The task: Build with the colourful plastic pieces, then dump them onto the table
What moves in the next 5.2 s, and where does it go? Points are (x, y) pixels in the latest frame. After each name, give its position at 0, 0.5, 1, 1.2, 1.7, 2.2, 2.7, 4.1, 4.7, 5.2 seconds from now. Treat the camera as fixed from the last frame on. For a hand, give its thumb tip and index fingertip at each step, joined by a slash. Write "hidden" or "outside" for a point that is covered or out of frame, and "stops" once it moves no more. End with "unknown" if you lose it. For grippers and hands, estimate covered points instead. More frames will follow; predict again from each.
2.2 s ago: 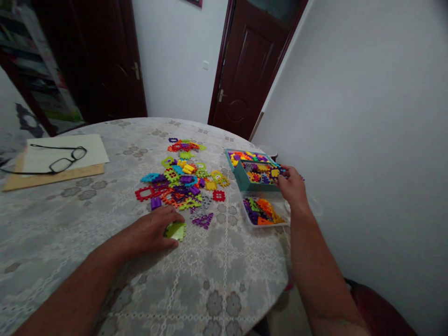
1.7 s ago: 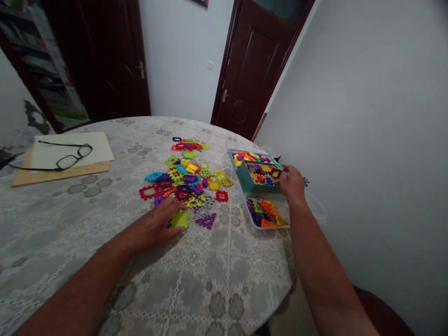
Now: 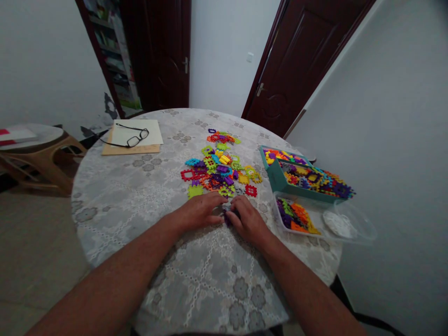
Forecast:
grey triangle piece: (239, 191) (239, 191) (239, 191) (239, 191) (239, 194) (240, 196) (240, 204) (232, 205) (233, 211) (230, 209)
lime green triangle piece: hidden hidden hidden hidden (227, 192) (227, 192) (227, 192) (226, 200) (226, 208) (231, 209)
left hand: (221, 220)/(229, 205) (221, 220)/(225, 212) (220, 215)/(217, 214) (220, 216)/(223, 204) (222, 212)/(223, 210) (218, 215)/(223, 209) (218, 214)/(225, 207) (218, 217)/(222, 212) (218, 216)/(222, 210) (222, 214)/(225, 205)
right hand: (229, 213)/(230, 214) (238, 202)/(236, 205) (230, 208)/(224, 209) (229, 209)/(223, 214) (242, 200)/(234, 195) (241, 203)/(243, 200) (248, 212)/(245, 201) (235, 204)/(231, 205) (237, 213)/(230, 210) (232, 216)/(230, 207)

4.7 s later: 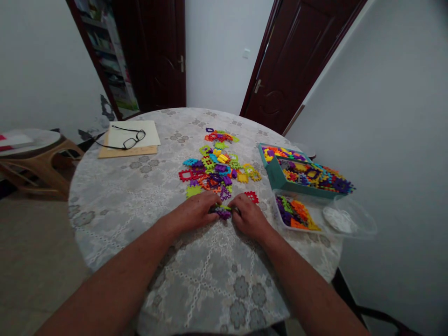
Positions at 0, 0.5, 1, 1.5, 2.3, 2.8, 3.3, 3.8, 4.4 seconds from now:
purple triangle piece: (223, 214) (223, 212) (307, 196) (311, 203) (319, 214) stops
lime green triangle piece: (225, 207) (228, 208) (300, 193) (304, 199) (308, 210) stops
lime green triangle piece: hidden hidden hidden hidden hidden hidden (225, 188) (226, 192) (228, 197)
dark purple square frame: hidden hidden hidden hidden hidden (215, 189) (220, 213) (220, 217) (218, 220)
dark purple square frame: hidden hidden hidden hidden (224, 197) (221, 198) (222, 207) (223, 210) (222, 213)
left hand: (216, 215)/(220, 210) (221, 213)/(223, 204) (222, 211)/(222, 209) (216, 199)/(217, 197) (204, 194)/(209, 187) (207, 196)/(212, 193) (213, 201)/(210, 199) (206, 194)/(207, 189) (229, 234)/(228, 209)
right hand: (236, 212)/(228, 209) (230, 215)/(228, 207) (309, 198)/(306, 194) (293, 199)/(287, 193) (222, 204)/(225, 201) (235, 199)/(231, 197) (229, 195)/(229, 194) (230, 202)/(229, 188) (229, 201)/(228, 194)

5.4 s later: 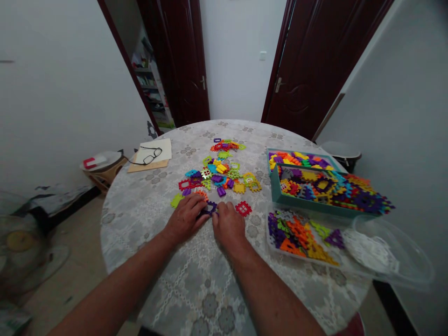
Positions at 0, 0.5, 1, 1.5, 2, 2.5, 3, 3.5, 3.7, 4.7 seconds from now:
lime green square piece: (177, 201) (177, 201) (177, 201) (180, 201) (177, 205) (180, 206) (184, 202) (187, 208) (191, 209) (194, 212)
lime green triangle piece: (226, 205) (228, 203) (319, 228) hidden hidden hidden hidden hidden hidden hidden
red square piece: (243, 209) (243, 209) (243, 209) (243, 209) (243, 209) (243, 209) (243, 209) (243, 209) (243, 209) (214, 206)
dark purple square frame: (204, 212) (203, 208) (202, 209) (194, 214) (194, 214) (194, 214) (196, 216) (196, 216) (196, 213) (194, 216)
dark purple square frame: (211, 207) (211, 207) (211, 207) (211, 207) (212, 207) (210, 205) (201, 212) (203, 211) (201, 210) (195, 213)
left hand: (208, 215)/(209, 206) (209, 213)/(209, 206) (208, 213)/(210, 203) (181, 202)/(186, 193) (184, 207)/(188, 193) (188, 207)/(189, 194) (191, 205)/(193, 195) (193, 208)/(198, 206) (196, 217)/(201, 208) (195, 219)/(200, 211)
right hand: (216, 215)/(219, 212) (229, 203)/(228, 197) (319, 227)/(316, 220) (270, 229)/(268, 224) (210, 212)/(211, 201) (210, 207)/(209, 196) (198, 217)/(200, 204) (199, 214)/(198, 207) (198, 216)/(197, 206) (215, 209)/(213, 197)

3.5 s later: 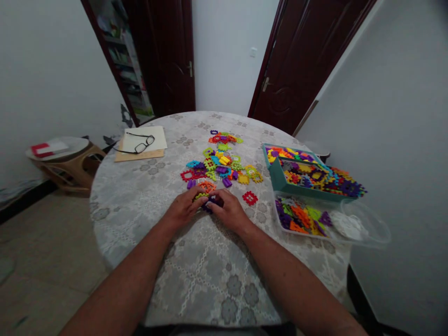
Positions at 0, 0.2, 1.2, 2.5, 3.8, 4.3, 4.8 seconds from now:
lime green square piece: (201, 197) (205, 198) (207, 201) (202, 205) (205, 207) (204, 208) (208, 204)
red square piece: (250, 198) (250, 198) (223, 195) (207, 201) (211, 203) (208, 204) (210, 201)
dark purple square frame: (214, 201) (213, 199) (205, 203) (203, 209) (205, 209) (206, 209) (208, 206)
orange square piece: (207, 188) (207, 188) (207, 188) (207, 188) (215, 200) (210, 201) (211, 199)
left hand: (206, 197)/(207, 195) (210, 206)/(212, 198) (205, 208)/(210, 201) (201, 213)/(208, 200) (202, 213)/(211, 204) (202, 211)/(207, 204) (204, 210)/(212, 194)
right hand: (210, 204)/(208, 196) (209, 205)/(208, 196) (224, 198)/(221, 187) (213, 217)/(204, 210) (217, 204)/(216, 208) (206, 215)/(205, 201) (212, 215)/(208, 200)

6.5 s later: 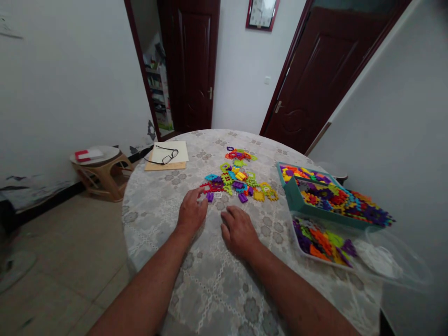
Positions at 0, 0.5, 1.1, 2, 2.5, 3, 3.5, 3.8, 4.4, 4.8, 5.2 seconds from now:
light blue square window piece: (211, 177) (216, 178) (220, 193) (228, 223) (219, 219) (218, 218) stops
purple square piece: hidden hidden hidden (229, 209) (220, 206) (215, 199) stops
small purple block: (210, 197) (210, 197) (210, 197) (237, 202) (251, 204) (254, 205) (249, 200) (256, 209) hidden hidden hidden
small purple block: (243, 197) (243, 197) (243, 197) (243, 197) (243, 197) (243, 197) (246, 200) (254, 208) hidden hidden hidden
red square frame: (205, 188) (205, 188) (205, 188) (205, 188) (205, 188) (205, 188) (205, 188) (205, 188) (205, 188) (205, 188) (215, 194)
left hand: (204, 199)/(205, 189) (218, 185)/(213, 172) (228, 192)/(226, 187) (228, 223)/(233, 202) (222, 214)/(229, 197) (215, 200)/(219, 191) (213, 194)/(216, 189) (214, 194)/(217, 190) (214, 194)/(217, 190) (215, 195)/(218, 191) (213, 198)/(218, 190)
right hand: (224, 226)/(221, 215) (223, 226)/(221, 216) (224, 224)/(223, 216) (241, 216)/(239, 213) (251, 208)/(247, 201) (252, 206)/(251, 201) (247, 205)/(251, 202) (255, 213)/(257, 210) unknown

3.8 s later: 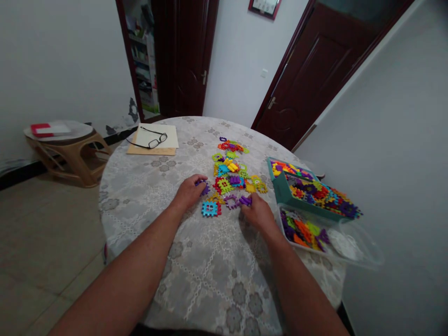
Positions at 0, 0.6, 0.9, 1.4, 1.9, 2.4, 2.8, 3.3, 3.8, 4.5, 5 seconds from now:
light blue square window piece: (209, 209) (209, 209) (209, 209) (206, 208) (232, 197) (233, 195) (234, 193) (222, 197) (223, 197) (220, 200) (220, 202)
purple square piece: (203, 187) (202, 187) (202, 188) (205, 188) (212, 193) (217, 199) stops
red square frame: (216, 209) (216, 209) (216, 209) (221, 207) (226, 205) (232, 202) (231, 205) hidden hidden (232, 205) (232, 202)
left hand: (205, 184)/(208, 181) (206, 184)/(208, 181) (206, 185)/(209, 182) (204, 188)/(209, 180) (211, 195)/(214, 187) (216, 202)/(219, 199) (217, 202)/(220, 199) (217, 204)/(222, 194) (216, 202)/(220, 198) (216, 204)/(218, 202) (216, 205)/(219, 204)

